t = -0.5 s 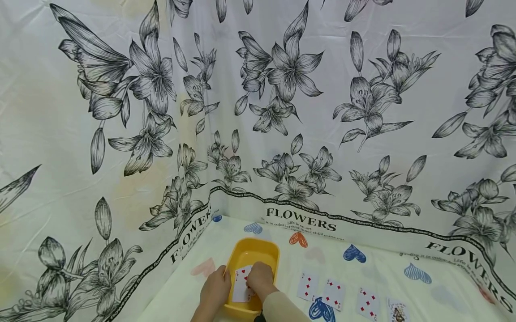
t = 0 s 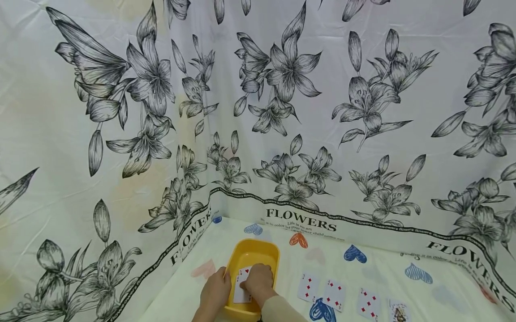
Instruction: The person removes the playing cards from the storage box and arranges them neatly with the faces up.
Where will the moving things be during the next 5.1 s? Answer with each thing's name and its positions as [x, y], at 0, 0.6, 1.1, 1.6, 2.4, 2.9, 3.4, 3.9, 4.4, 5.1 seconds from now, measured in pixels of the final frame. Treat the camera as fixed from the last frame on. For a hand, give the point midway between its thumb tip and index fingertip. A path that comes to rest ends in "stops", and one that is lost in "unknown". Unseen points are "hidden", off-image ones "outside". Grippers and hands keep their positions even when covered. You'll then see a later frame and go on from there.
three of hearts playing card: [244, 278] [245, 276] [256, 264] [284, 263] [313, 294] [305, 318] outside stops
right hand: [244, 283] [243, 277] [253, 267] [282, 267] [308, 300] outside outside outside outside [301, 284]

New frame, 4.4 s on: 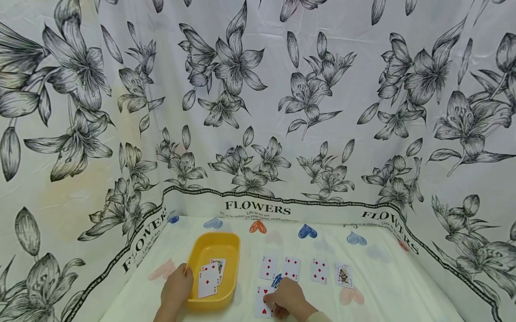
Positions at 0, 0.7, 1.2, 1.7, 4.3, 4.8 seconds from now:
ace of diamonds playing card: [207, 283] [207, 283] [207, 283] [207, 283] [210, 273] [219, 263]
right hand: [265, 302] [261, 266] [238, 261] [216, 264] [206, 271] [216, 263]

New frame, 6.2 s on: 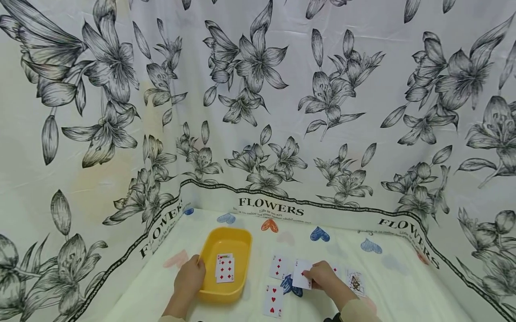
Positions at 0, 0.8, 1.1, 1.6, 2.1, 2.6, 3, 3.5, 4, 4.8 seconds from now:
ace of diamonds playing card: [303, 275] [305, 299] [305, 300] [305, 300] [308, 296] stops
right hand: [304, 275] [305, 303] [306, 301] [307, 302] [293, 278] [247, 266] [235, 262] [217, 266] [218, 271] [218, 277]

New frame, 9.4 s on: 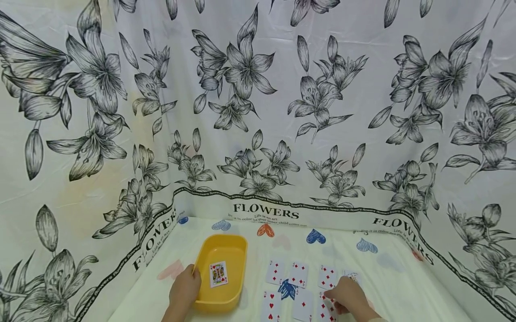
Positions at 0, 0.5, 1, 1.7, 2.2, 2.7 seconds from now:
right hand: [326, 301] [294, 278] [256, 266] [237, 259] [223, 264] [214, 281]

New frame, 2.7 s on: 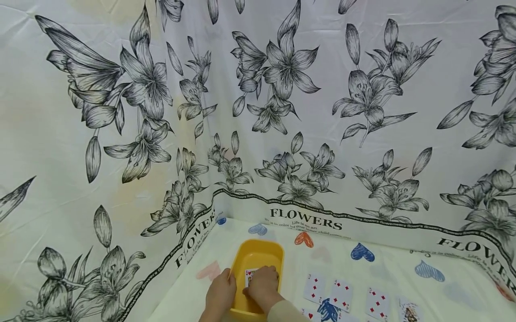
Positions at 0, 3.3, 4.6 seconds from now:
king of hearts playing card: [251, 278] [249, 276] [314, 279]
right hand: [249, 288] [251, 285] [310, 280]

